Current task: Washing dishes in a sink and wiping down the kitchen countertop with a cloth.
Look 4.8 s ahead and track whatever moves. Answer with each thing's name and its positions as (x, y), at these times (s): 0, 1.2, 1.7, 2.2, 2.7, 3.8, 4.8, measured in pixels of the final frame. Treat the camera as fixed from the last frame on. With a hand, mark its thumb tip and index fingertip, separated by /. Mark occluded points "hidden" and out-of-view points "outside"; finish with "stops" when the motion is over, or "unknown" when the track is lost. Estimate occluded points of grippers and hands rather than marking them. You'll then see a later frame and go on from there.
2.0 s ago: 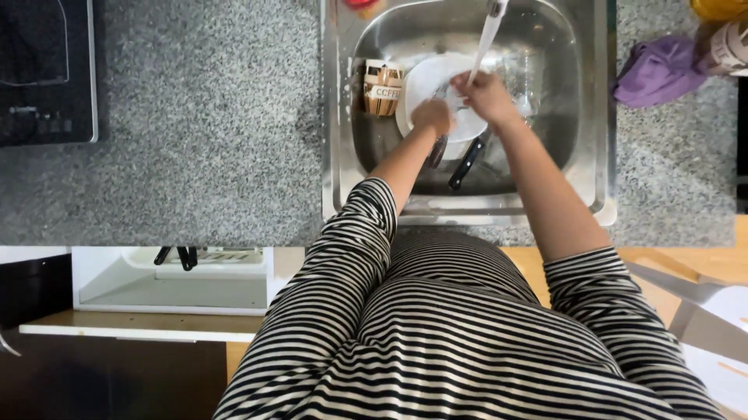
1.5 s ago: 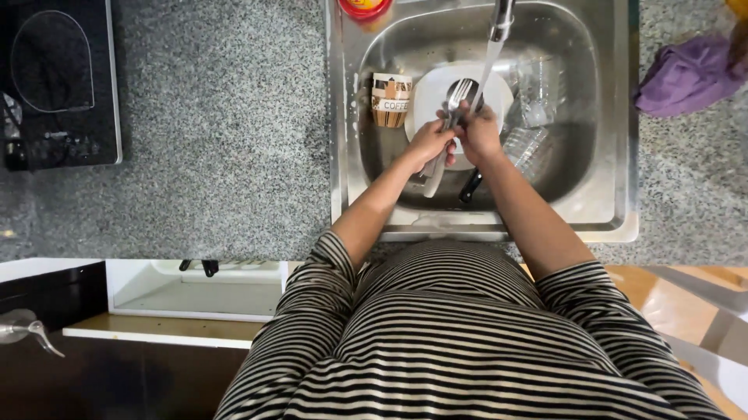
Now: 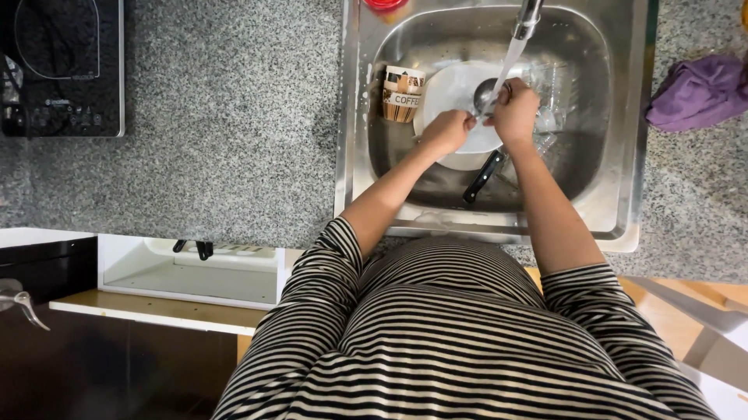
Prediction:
steel ladle: (477, 114) (504, 88) (545, 80) (465, 122) (473, 104) (486, 97) (468, 99)
left hand: (471, 121)/(472, 128) (499, 90)/(507, 99) (483, 100)/(481, 116) (450, 109)/(449, 123) (470, 108)/(467, 119) (504, 87)/(508, 106) (449, 120)/(450, 131)
right hand: (504, 89)/(496, 93) (536, 58)/(534, 57) (631, 51)/(625, 44) (476, 113)/(476, 108) (491, 85)/(485, 77) (526, 74)/(507, 53) (512, 97)/(492, 75)

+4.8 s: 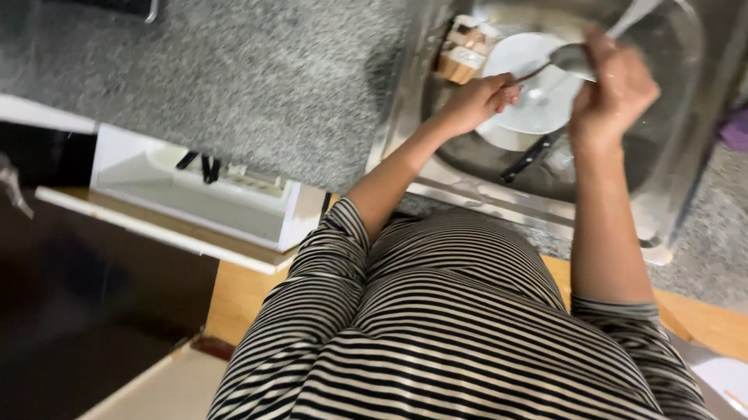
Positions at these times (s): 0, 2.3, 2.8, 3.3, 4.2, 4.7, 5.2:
steel ladle: (540, 70) (154, 149) (151, 169) stops
bunch of steel forks and spoons: (533, 96) (533, 96) (533, 96) (531, 86) (525, 87) (511, 96) (515, 91)
left hand: (508, 90)/(506, 102) (148, 148)/(149, 155) (83, 83)/(41, 75) (518, 88)/(518, 83) (549, 95)/(547, 90) (527, 109)/(520, 107) (538, 110)/(527, 102)

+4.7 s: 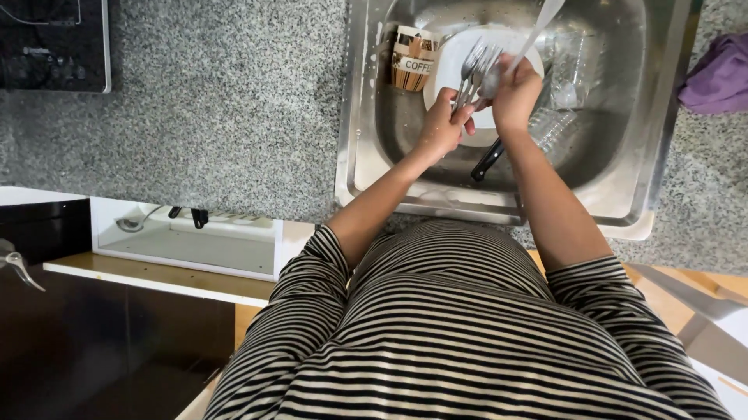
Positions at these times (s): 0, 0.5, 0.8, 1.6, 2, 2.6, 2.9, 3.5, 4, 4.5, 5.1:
bunch of steel forks and spoons: (470, 86) (474, 81) (478, 87) (481, 112) (489, 116) (490, 112) (495, 99) (503, 91) (511, 84) (515, 88) (505, 81)
left hand: (471, 108)/(465, 106) (479, 108)/(468, 102) (476, 100)/(473, 101) (483, 123)/(488, 125) (490, 116)/(497, 137) (502, 103)/(509, 114) (504, 91)/(506, 114) (505, 93)/(499, 117) (509, 91)/(500, 123) (508, 100)/(498, 134) (494, 110)/(493, 127)
right hand: (509, 55)/(500, 75) (485, 70)/(492, 58) (509, 57)/(501, 80) (490, 78)/(492, 64) (509, 62)/(492, 73) (495, 65)/(482, 75) (500, 48)/(489, 63) (500, 35)/(498, 62) (510, 30)/(504, 61) (511, 37)/(506, 67) (474, 61)/(482, 79)

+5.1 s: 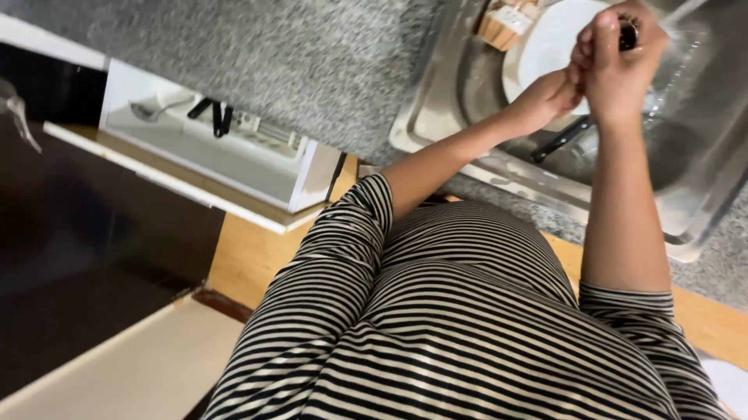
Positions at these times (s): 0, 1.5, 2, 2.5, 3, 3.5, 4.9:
bunch of steel forks and spoons: (602, 56) (189, 113) (185, 114) (178, 116) stops
black-handled kitchen knife: (584, 123) (584, 123) (584, 123) (584, 123) (584, 123) (575, 140) (641, 11)
left hand: (584, 82)/(572, 102) (215, 110)/(209, 103) (93, 54)/(62, 59) outside (668, 22)/(664, 37) (583, 158)/(555, 144) (651, 45)/(647, 14)

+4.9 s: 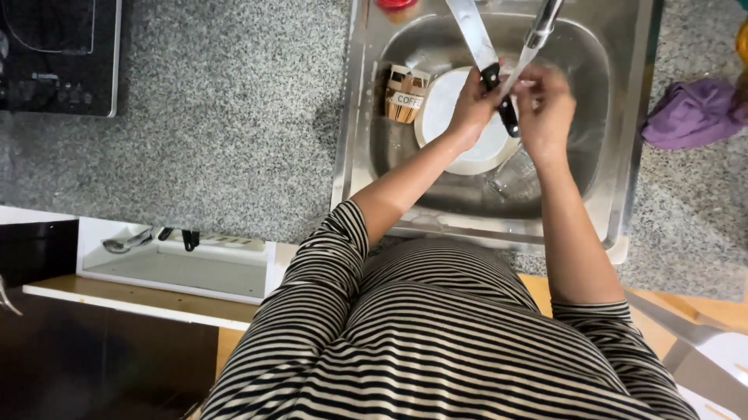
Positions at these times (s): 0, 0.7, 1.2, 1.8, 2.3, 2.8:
black-handled kitchen knife: (486, 63) (483, 76) (508, 121) (519, 138) (504, 124) (479, 102)
left hand: (509, 82)/(500, 60) (498, 85)/(496, 86) (500, 97)/(495, 106) (459, 83)/(471, 80) (506, 113)/(511, 109) (490, 102)/(487, 99)
right hand: (520, 86)/(519, 76) (493, 110)/(486, 108) (528, 166)/(534, 152) (541, 182)/(546, 170) (523, 170)/(529, 157) (496, 153)/(502, 140)

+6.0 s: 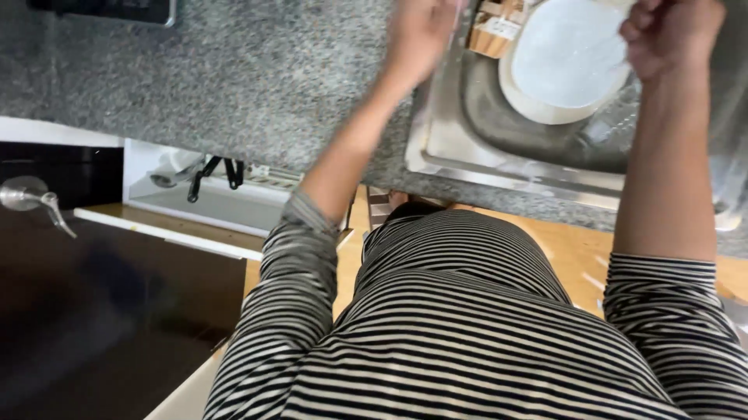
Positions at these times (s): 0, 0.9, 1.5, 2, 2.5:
brown patterned COFFEE mug: (497, 27) (500, 18) (624, 1) (638, 29) (590, 52)
left hand: (450, 0)/outside (522, 34)/(509, 7) outside/(611, 2) outside/(659, 3) (571, 6)/(600, 30)
right hand: outside outside outside outside outside/(621, 14)

